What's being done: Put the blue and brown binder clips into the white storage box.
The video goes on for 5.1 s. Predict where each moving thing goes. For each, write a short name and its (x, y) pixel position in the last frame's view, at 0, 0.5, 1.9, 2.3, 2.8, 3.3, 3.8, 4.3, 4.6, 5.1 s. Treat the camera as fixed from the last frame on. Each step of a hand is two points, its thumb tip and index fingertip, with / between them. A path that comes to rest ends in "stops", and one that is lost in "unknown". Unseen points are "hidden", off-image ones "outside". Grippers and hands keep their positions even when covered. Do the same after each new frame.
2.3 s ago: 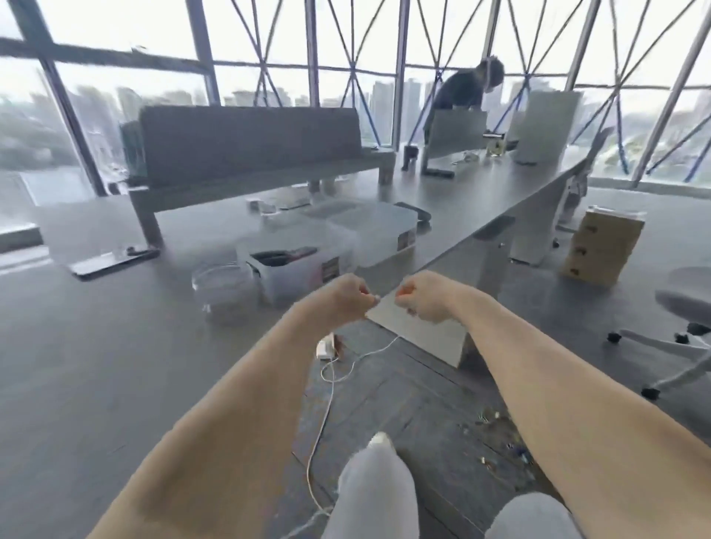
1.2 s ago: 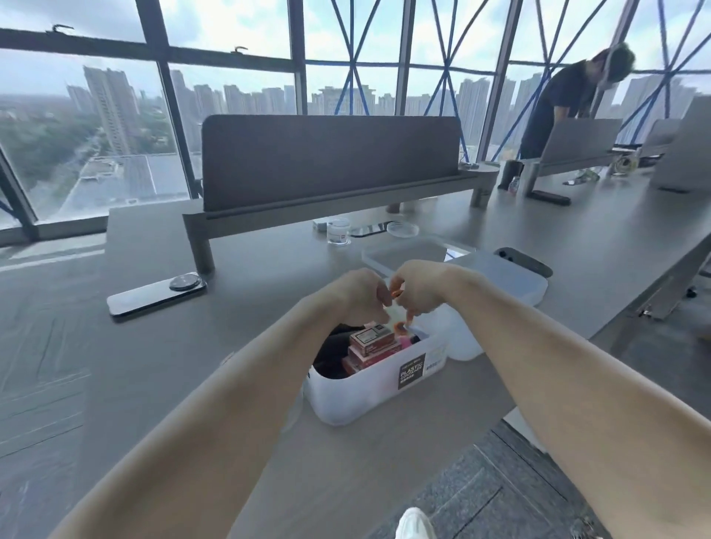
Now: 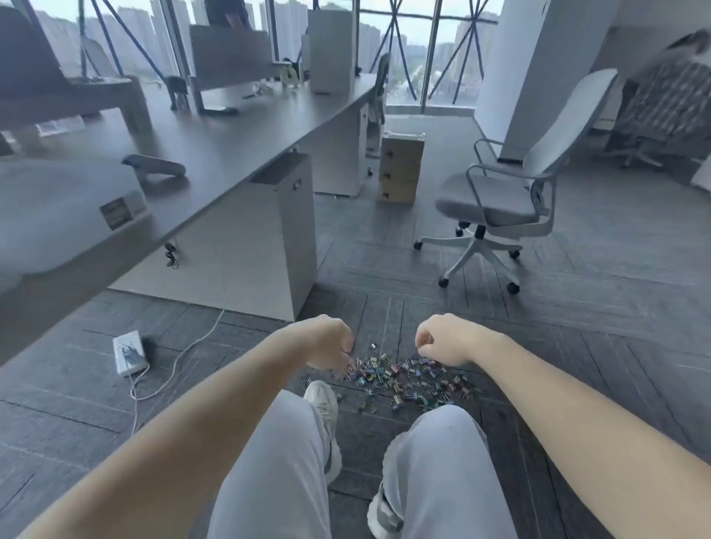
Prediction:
bunch of blue and teal binder clips: hidden hidden hidden (419, 396) (427, 388) (432, 400) (437, 413) (450, 409) (438, 408) (450, 404)
bunch of brown and mixed binder clips: hidden hidden hidden hidden (396, 407) (398, 404) (402, 397) (418, 402) stops
left hand: (348, 356)/(347, 357) (381, 359)/(376, 359) (403, 392)/(400, 388) (399, 393)/(395, 397) (402, 408)/(398, 404) (406, 399)/(404, 399) (411, 399)/(408, 402) (428, 402)/(424, 396) (427, 403)/(427, 398) (422, 405)/(419, 398)
right hand: (421, 348)/(418, 350) (446, 364)/(447, 370) (414, 399)/(419, 399) (418, 396)/(421, 392) (427, 383)/(429, 384) (430, 403)/(434, 415) (429, 414)/(434, 416) (442, 402)/(442, 402) (438, 408)/(436, 402) (440, 404)/(442, 402)

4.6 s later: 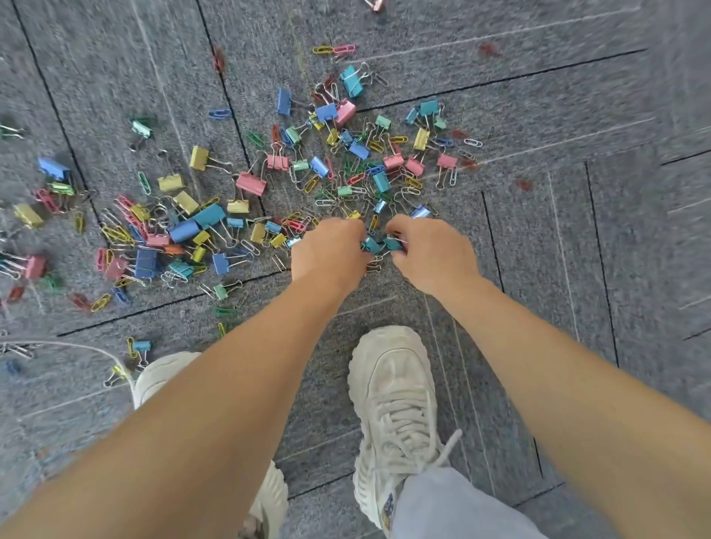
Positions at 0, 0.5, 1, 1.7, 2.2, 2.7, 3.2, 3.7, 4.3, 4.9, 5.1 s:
bunch of blue and teal binder clips: (396, 243) (434, 245) (443, 236) (434, 259) (443, 267) (453, 274) (480, 253) (473, 230) (461, 264) (458, 252) (448, 250)
bunch of brown and mixed binder clips: (368, 246) (355, 253) (347, 251) (361, 260) (370, 266) (373, 298) (389, 280) (394, 267) hidden hidden hidden
left hand: (367, 246)/(361, 226) (358, 256)/(344, 240) (351, 254)/(340, 259) (392, 263)/(366, 266) (380, 271)/(370, 279) (383, 280)/(381, 276) (395, 257)/(400, 254) (406, 200)/(407, 235) (415, 224)/(390, 218) (409, 229)/(384, 223) (407, 227)/(385, 223)
right hand: (395, 245)/(385, 224) (407, 249)/(413, 247) (437, 213)/(429, 221) (429, 251)/(437, 246) (397, 232)/(425, 249) (441, 275)/(446, 283) (479, 237)/(467, 225) (445, 230)/(465, 243) (453, 252)/(449, 249) (423, 246)/(453, 270) (421, 249)/(444, 267)

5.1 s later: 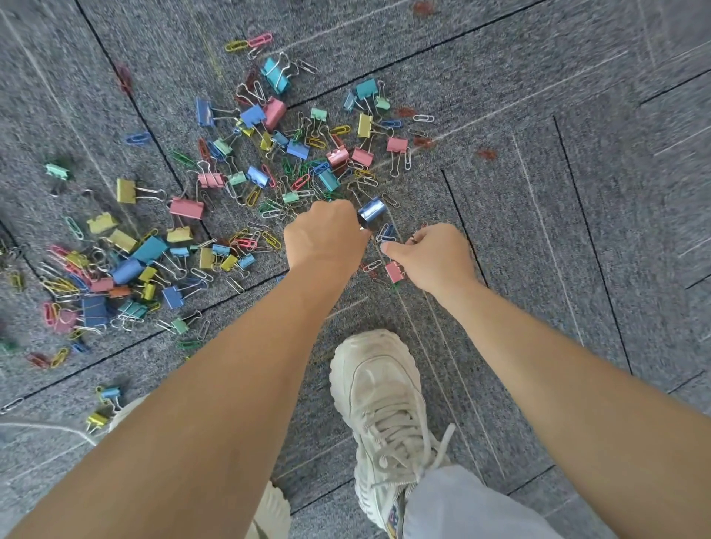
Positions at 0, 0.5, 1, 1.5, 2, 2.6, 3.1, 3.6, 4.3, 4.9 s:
bunch of blue and teal binder clips: (412, 241) (416, 248) (414, 227) (389, 203) (386, 201) (410, 217) (400, 195) (363, 220) hidden hidden
bunch of brown and mixed binder clips: hidden (333, 231) (319, 297) (340, 290) (350, 268) (361, 243) (321, 244) (296, 246) hidden hidden
left hand: (365, 224)/(342, 222) (345, 225)/(342, 236) (334, 263)/(327, 259) (360, 252)/(370, 259) (377, 232)/(342, 238) (366, 242)/(359, 257) (335, 253)/(354, 243) (327, 231)/(314, 270) unknown
right hand: (384, 244)/(410, 261) (399, 233)/(405, 240) (403, 191)/(385, 202) (347, 198)/(387, 217) (357, 210)/(385, 199) (378, 218)/(408, 222) (369, 199)/(394, 197) (354, 187)/(358, 207) unknown

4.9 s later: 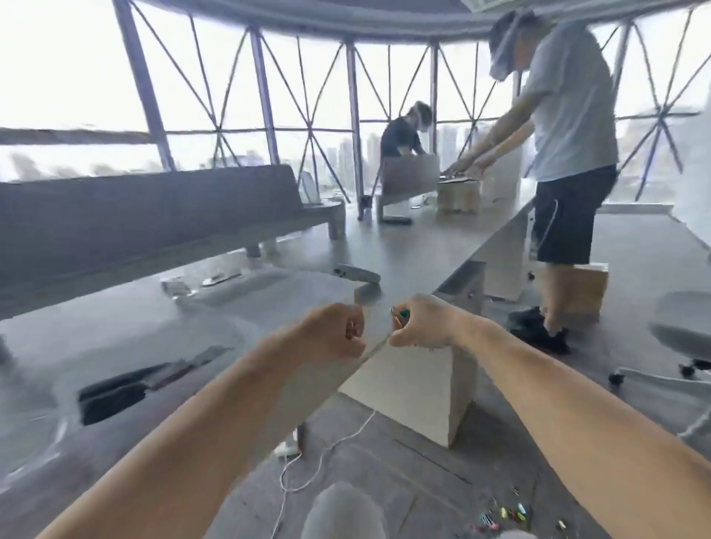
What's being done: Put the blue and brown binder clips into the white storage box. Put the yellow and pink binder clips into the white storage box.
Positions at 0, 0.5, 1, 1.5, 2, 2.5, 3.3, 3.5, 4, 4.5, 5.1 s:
bunch of blue and teal binder clips: (401, 317) (252, 278) (296, 311) hidden hidden hidden hidden hidden hidden hidden hidden
bunch of brown and mixed binder clips: (352, 328) (222, 289) (269, 297) hidden hidden hidden hidden hidden hidden hidden hidden
left hand: (360, 345)/(355, 339) (234, 299)/(226, 297) (275, 304)/(268, 290) (343, 285)/(337, 278) (575, 506)/(569, 512) outside outside outside outside outside outside
right hand: (393, 341)/(406, 334) (248, 300)/(258, 294) (276, 300)/(283, 297) (355, 285)/(358, 283) outside outside outside outside outside outside outside

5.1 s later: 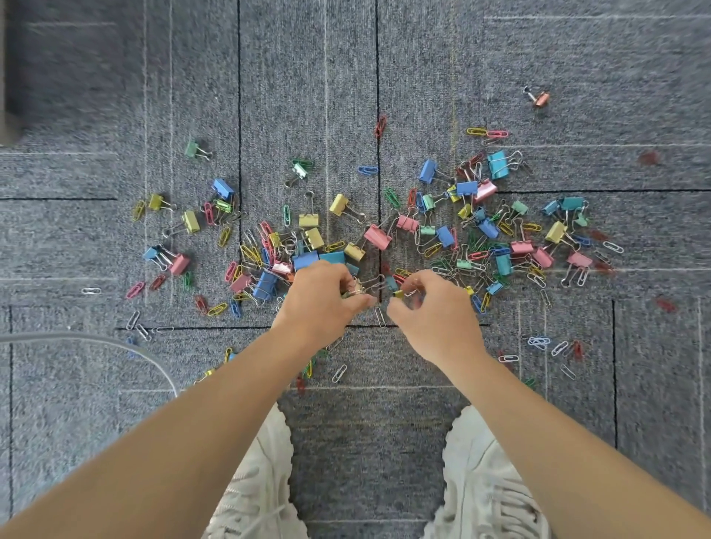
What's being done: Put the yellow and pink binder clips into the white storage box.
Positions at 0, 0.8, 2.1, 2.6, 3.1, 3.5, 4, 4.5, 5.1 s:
bunch of pink and mixed binder clips: (407, 293) (395, 280) (389, 284) (420, 283) (414, 247) (376, 233) (420, 288) (439, 228) (434, 217)
bunch of yellow binder clips: (351, 288) (356, 287) (352, 277) (338, 312) (334, 263) (356, 240) (321, 274) (330, 249) (346, 264)
left hand: (376, 292)/(348, 294) (373, 291)/(360, 276) (368, 282)/(352, 290) (366, 293)/(367, 289) (355, 254)/(331, 261) (367, 240)/(346, 243) (335, 294)/(335, 282) (366, 246)/(345, 272) (361, 267)/(348, 253)
right hand: (393, 297)/(401, 293) (383, 284)/(395, 271) (374, 283)/(368, 287) (418, 270)/(414, 272) (383, 230)/(391, 260) (367, 226)/(393, 238) (419, 287)/(428, 272) (424, 205)/(419, 241) (409, 221)/(423, 232)

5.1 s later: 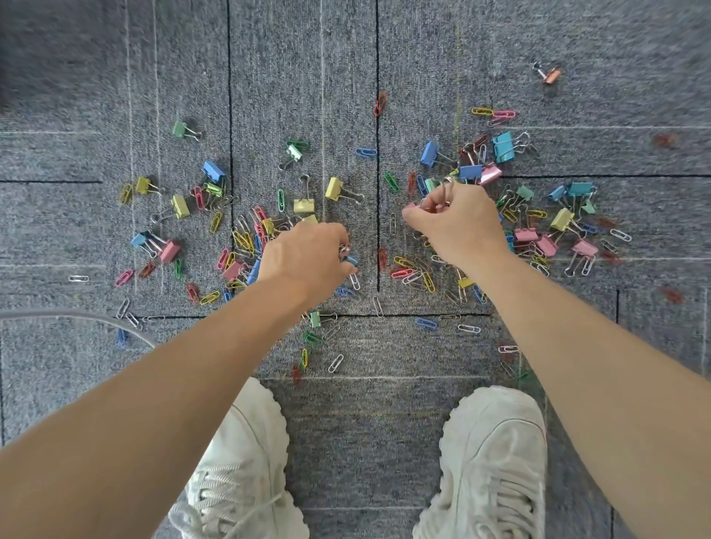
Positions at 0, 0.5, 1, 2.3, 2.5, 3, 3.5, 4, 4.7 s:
bunch of pink and mixed binder clips: (435, 202) (486, 241) (495, 249) (451, 231) (479, 255) (537, 239) (512, 252) (526, 240) (489, 201)
bunch of yellow binder clips: (343, 251) (355, 233) (400, 201) (383, 228) (399, 239) (430, 223) (429, 186) (430, 193) (431, 202)
left hand: (358, 254)/(345, 240) (369, 257)/(373, 249) (437, 211)/(411, 214) (386, 229)/(400, 211) (415, 229)/(428, 222) (455, 142)/(452, 203) (427, 197)/(454, 190) (456, 188)/(436, 174) (443, 201)/(439, 199)
right hand: (409, 207)/(424, 219) (507, 239)/(488, 225) (482, 220)/(477, 211) (434, 242)/(441, 249) (459, 243)/(478, 241) (559, 194)/(533, 221) (506, 226)/(499, 200) (541, 191)/(527, 207) (475, 207)/(475, 189)

